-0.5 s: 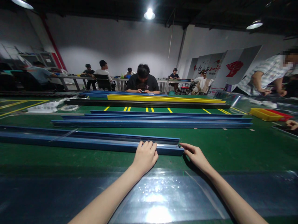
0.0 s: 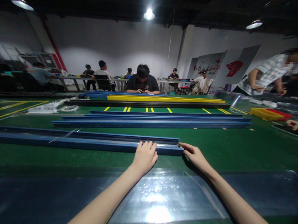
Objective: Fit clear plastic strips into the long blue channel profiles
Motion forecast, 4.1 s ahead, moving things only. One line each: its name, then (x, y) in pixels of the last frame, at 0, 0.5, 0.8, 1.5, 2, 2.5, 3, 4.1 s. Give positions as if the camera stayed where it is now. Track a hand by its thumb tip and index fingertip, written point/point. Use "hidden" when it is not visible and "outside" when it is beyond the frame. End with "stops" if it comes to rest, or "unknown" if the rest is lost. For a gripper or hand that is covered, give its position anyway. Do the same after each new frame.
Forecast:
long blue channel profile: (86, 142) (87, 142) (88, 143) (88, 143) (88, 143) (87, 143) (84, 144) (77, 144)
clear plastic strip: (91, 137) (92, 137) (93, 137) (93, 138) (92, 138) (92, 138) (89, 138) (82, 138)
left hand: (155, 151)/(156, 146) (155, 151)/(155, 147) (154, 151)/(156, 146) (151, 149)/(151, 148) (150, 149)/(151, 148) (150, 149)/(150, 148) (150, 149)/(150, 148) (152, 150)/(150, 146)
right hand: (183, 150)/(176, 144) (182, 150)/(176, 143) (183, 148)/(176, 144) (185, 149)/(177, 148) (186, 150)/(178, 150) (185, 147)/(179, 148) (174, 151)/(173, 149) (171, 150)/(169, 151)

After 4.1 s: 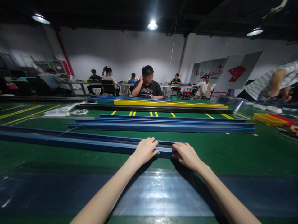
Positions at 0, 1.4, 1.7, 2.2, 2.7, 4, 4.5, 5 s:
long blue channel profile: (93, 144) (105, 144) (107, 144) (109, 144) stops
clear plastic strip: (97, 139) (108, 139) (110, 139) (112, 139) stops
right hand: (176, 153)/(175, 154) (188, 153)/(186, 151) (188, 153)/(187, 152) (188, 153)/(188, 154) stops

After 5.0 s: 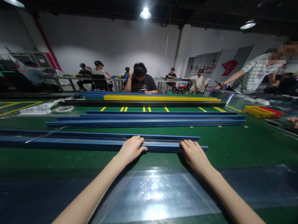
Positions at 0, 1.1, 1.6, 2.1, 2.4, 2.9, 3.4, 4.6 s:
long blue channel profile: (93, 144) (99, 144) (99, 144) (99, 144) (100, 144) (102, 144) stops
clear plastic strip: (96, 139) (101, 139) (101, 139) (102, 139) (102, 139) (103, 139) stops
right hand: (182, 148)/(181, 150) (206, 149)/(202, 149) (188, 152)/(195, 149) (177, 149)/(178, 147) (177, 148)/(180, 150) (182, 147)/(181, 150) (184, 147)/(183, 151) (184, 148)/(182, 150)

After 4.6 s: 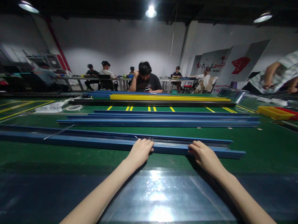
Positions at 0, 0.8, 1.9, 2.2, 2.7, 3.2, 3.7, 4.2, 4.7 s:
left hand: (152, 148)/(151, 150) (151, 148)/(151, 149) (151, 148)/(151, 150) (151, 148)/(151, 150) (152, 148)/(151, 147) (151, 148)/(149, 147) (151, 148)/(148, 147) (143, 146)/(142, 146) (144, 147)/(143, 146)
right hand: (192, 150)/(189, 152) (190, 149)/(188, 152) (190, 150)/(188, 152) (190, 150)/(188, 152) (190, 150)/(188, 151) (190, 149)/(188, 151) (190, 149)/(189, 151) (190, 149)/(189, 151) (181, 150)/(187, 150)

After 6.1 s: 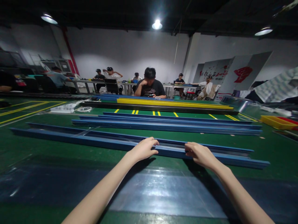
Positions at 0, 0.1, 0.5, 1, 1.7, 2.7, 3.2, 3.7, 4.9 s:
left hand: (157, 152)/(159, 147) (156, 152)/(158, 147) (153, 150)/(153, 147) (154, 150)/(154, 149) stops
right hand: (190, 152)/(187, 154) (192, 153)/(189, 154) (197, 153)/(193, 154) (191, 154)/(193, 153) (188, 152)/(186, 152) (194, 152)/(191, 156) stops

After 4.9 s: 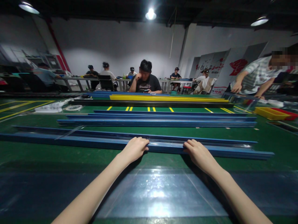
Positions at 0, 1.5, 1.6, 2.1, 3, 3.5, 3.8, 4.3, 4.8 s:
long blue channel profile: (122, 144) (121, 144) (121, 144) (121, 144) (121, 143) (121, 144) (124, 144) (132, 145) (132, 145)
clear plastic strip: (123, 139) (122, 138) (122, 138) (123, 139) (123, 138) (123, 139) (125, 139) (132, 139) (132, 140)
right hand: (187, 148)/(186, 152) (187, 148)/(186, 152) (187, 148)/(186, 152) (187, 147)/(186, 152) (186, 148)/(186, 150) (187, 147)/(186, 150) (190, 148)/(190, 151) (202, 150)/(201, 153) (189, 150)/(194, 151)

